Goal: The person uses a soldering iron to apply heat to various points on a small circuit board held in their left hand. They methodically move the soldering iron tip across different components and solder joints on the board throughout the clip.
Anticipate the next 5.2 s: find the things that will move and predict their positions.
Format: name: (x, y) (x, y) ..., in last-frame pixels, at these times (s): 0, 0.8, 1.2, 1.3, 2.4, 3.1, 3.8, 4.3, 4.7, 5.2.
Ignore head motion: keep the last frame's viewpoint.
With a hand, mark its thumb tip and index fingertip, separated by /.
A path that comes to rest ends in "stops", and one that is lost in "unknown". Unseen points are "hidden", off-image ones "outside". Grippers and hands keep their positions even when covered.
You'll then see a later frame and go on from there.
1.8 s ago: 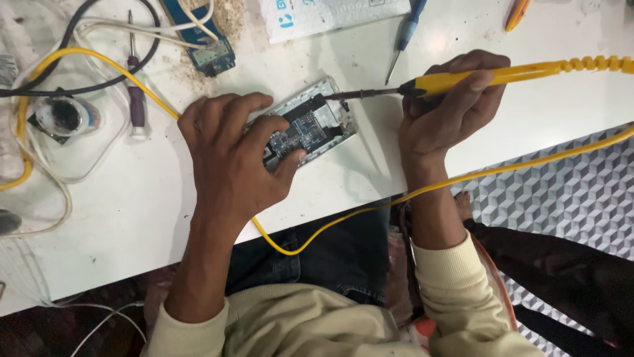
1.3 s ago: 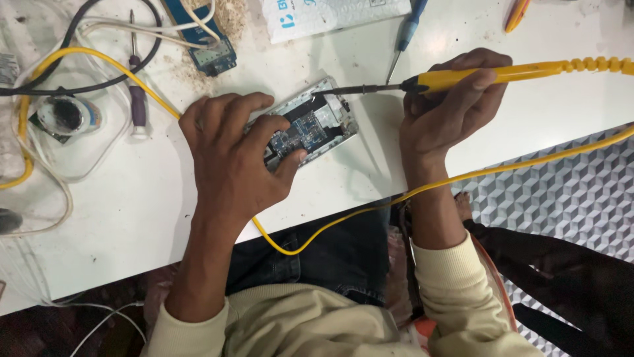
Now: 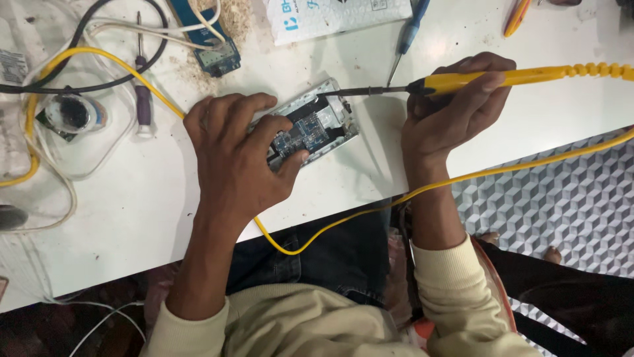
yellow soldering iron: (451, 83) (462, 83) (459, 81) (456, 85) (437, 76) (430, 78) (433, 76) (448, 79) (443, 112) (440, 116)
right hand: (499, 84)/(462, 76) (518, 83)/(473, 67) (525, 74)/(468, 72) (527, 68)/(466, 71) (482, 43)/(447, 77) (470, 36)/(440, 72) (476, 31)/(445, 70) (501, 69)/(461, 67) (487, 100)/(468, 93) (482, 106)/(470, 109)

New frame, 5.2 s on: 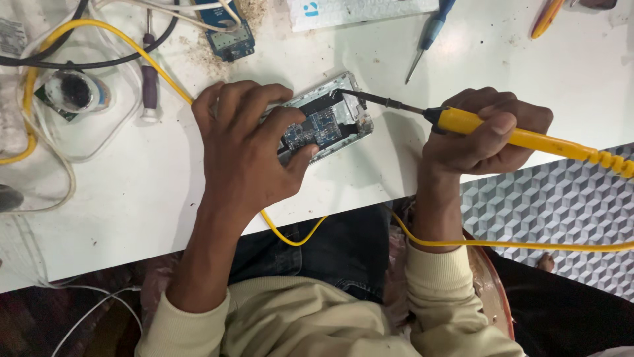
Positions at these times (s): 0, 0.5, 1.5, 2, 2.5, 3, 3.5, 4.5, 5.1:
yellow soldering iron: (464, 122) (468, 119) (461, 115) (463, 115) (467, 113) stops
right hand: (512, 117)/(496, 117) (517, 125)/(507, 105) (515, 124)/(491, 96) (515, 124)/(493, 98) (520, 124)/(498, 97) (525, 116)/(497, 89) (526, 120)/(501, 93) (518, 123)/(495, 87) (524, 123)/(508, 88)

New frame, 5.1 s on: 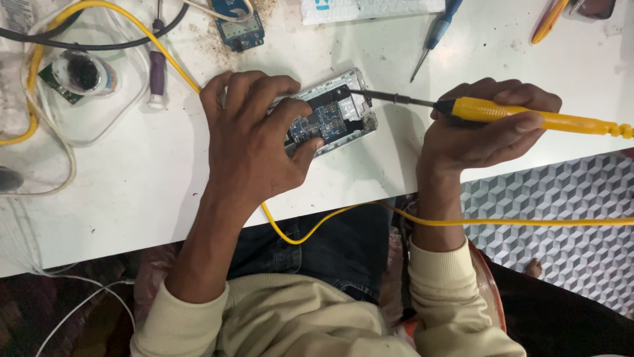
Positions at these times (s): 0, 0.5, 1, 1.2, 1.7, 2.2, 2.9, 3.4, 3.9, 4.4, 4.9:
yellow soldering iron: (475, 109) (484, 90) (487, 81) (486, 82) (485, 85) (482, 88) (475, 91) (474, 111) (480, 111) stops
opened white phone chassis: (349, 109) (349, 109) (349, 109) (349, 109) (349, 109) (349, 109) (347, 118) (353, 115) (342, 131) stops
left hand: (318, 145)/(305, 117) (320, 148)/(307, 117) (318, 148)/(307, 119) (318, 147)/(307, 119) (318, 148)/(306, 119) (318, 148)/(305, 118) (303, 144)/(308, 111) (309, 144)/(307, 112) (310, 146)/(307, 112) (308, 146)/(305, 119) (301, 134)/(307, 112)
right hand: (531, 122)/(514, 89) (549, 96)/(502, 78) (561, 68)/(502, 74) (557, 72)/(503, 75) (551, 85)/(504, 81) (560, 83)/(500, 74) (550, 92)/(489, 80) (547, 112)/(483, 100) (553, 104)/(490, 97) stops

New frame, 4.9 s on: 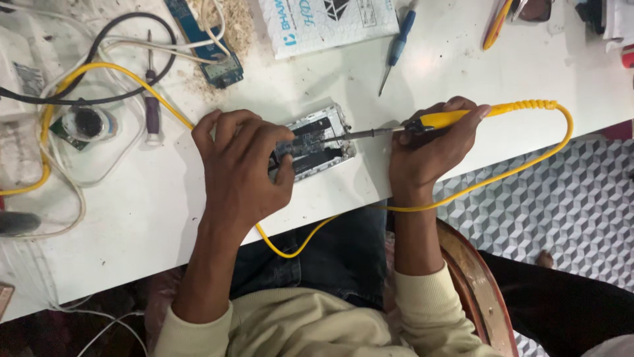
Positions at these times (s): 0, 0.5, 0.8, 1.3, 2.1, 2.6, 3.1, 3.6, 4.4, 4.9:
yellow soldering iron: (440, 119) (441, 123) (440, 124) (439, 122) (432, 119) (425, 120) (417, 122) (413, 127) (409, 125) (409, 115)
small blue circuit board: (298, 147) (270, 152) (284, 163) (287, 153) (292, 143) (293, 145) (293, 142) stops
left hand: (283, 157)/(285, 138) (275, 148)/(272, 121) (268, 145)/(259, 139) (287, 146)/(279, 127) (285, 156)/(284, 110) (286, 153)/(283, 109) stops
right hand: (491, 111)/(445, 108) (492, 112)/(449, 109) (492, 111)/(449, 111) (490, 111)/(447, 110) (474, 115)/(434, 110) (475, 115)/(437, 107) (462, 123)/(424, 113) (444, 126)/(422, 119) (428, 113)/(419, 108) (435, 107)/(411, 111)

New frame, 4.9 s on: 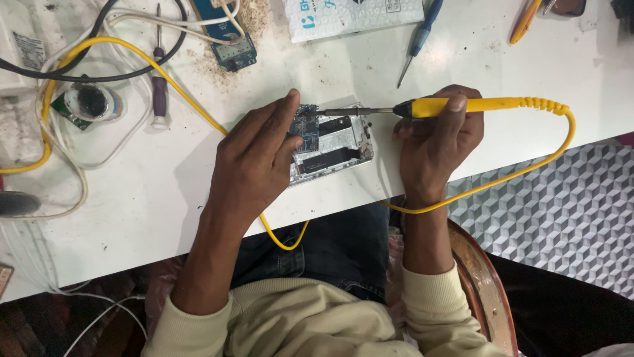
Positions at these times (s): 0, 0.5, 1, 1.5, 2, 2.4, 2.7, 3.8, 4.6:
yellow soldering iron: (432, 107) (429, 110) (441, 112) (451, 107) stops
small blue circuit board: (304, 128) (305, 127) (304, 124) (299, 129) (293, 132) (285, 123) (280, 126) (266, 135) hidden
left hand: (300, 140)/(296, 91) (298, 138)/(297, 93) (300, 139)/(298, 93) (300, 139)/(298, 104) (295, 137)/(278, 135) (280, 129)/(279, 107) (280, 132)/(278, 125) (246, 139)/(264, 123) (272, 131)/(266, 122)
right hand: (463, 100)/(435, 103) (456, 98)/(431, 97) (485, 102)/(447, 97) (499, 101)/(459, 97) stops

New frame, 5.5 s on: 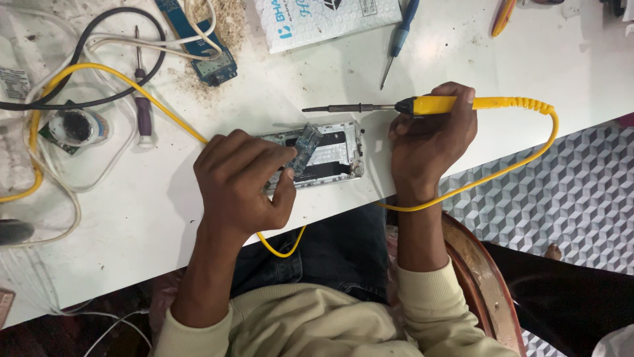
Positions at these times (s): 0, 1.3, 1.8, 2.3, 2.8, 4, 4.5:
yellow soldering iron: (432, 104) (435, 127) (432, 137) (430, 123) stops
left hand: (284, 169)/(290, 153) (296, 172)/(291, 127) (297, 173)/(293, 129) stops
right hand: (478, 93)/(438, 94) (471, 120)/(439, 121) (470, 125)/(443, 125) (462, 105)/(434, 117) (461, 106)/(435, 117) (459, 106)/(437, 115) (458, 102)/(433, 115)

